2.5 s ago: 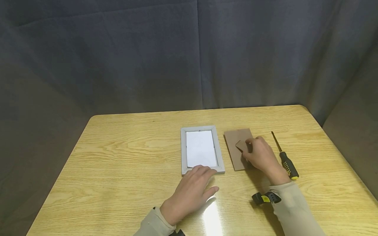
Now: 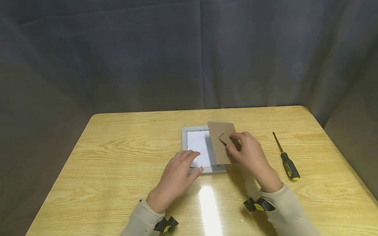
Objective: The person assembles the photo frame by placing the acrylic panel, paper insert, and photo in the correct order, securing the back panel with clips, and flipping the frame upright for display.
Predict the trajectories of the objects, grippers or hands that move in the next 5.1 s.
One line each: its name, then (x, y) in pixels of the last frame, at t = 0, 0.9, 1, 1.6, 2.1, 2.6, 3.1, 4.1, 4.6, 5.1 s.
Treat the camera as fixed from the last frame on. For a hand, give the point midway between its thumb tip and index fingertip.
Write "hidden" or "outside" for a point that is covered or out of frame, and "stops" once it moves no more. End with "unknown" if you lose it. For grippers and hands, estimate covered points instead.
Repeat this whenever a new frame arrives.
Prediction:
brown back panel with stand: (225, 143) (215, 147) (214, 147) (203, 148) (202, 148) (202, 151) stops
left hand: (202, 158) (193, 156) (193, 156) (191, 157) (190, 160) (190, 160) (191, 163) stops
right hand: (228, 140) (219, 144) (218, 144) (207, 144) (206, 146) (206, 147) (206, 148) (206, 150) (208, 153) (205, 150)

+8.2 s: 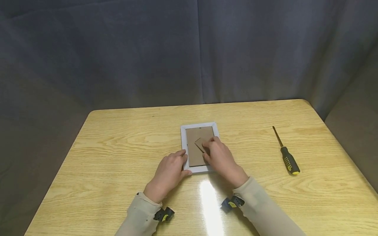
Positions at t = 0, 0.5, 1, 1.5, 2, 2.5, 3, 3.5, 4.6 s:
left hand: (190, 163) (190, 163) (190, 162) (190, 162) (192, 158) (198, 164) (196, 164) (195, 162) (189, 159)

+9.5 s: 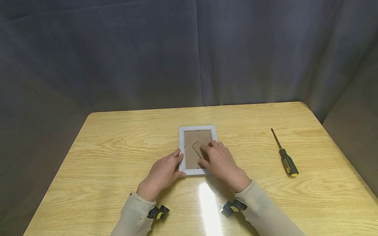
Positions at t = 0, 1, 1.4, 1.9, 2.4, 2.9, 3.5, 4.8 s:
black and yellow screwdriver: (284, 154) (284, 154) (284, 154) (284, 154) (283, 153) (281, 152) (276, 147) (247, 132)
left hand: (185, 162) (189, 160) (196, 161) (200, 164) (202, 165) (202, 166) (202, 166) (200, 163)
right hand: (200, 152) (226, 135) (237, 133) (250, 134) (266, 137) (269, 142) (264, 141) (240, 127)

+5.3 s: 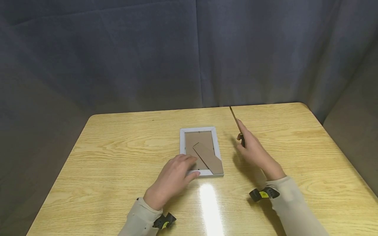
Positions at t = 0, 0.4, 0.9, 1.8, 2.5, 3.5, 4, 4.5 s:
black and yellow screwdriver: (242, 134) (238, 134) (232, 136) (222, 142) (221, 145) stops
left hand: (199, 163) (198, 162) (196, 161) (188, 160) stops
right hand: (235, 129) (232, 128) (227, 133) (218, 139) (216, 142) stops

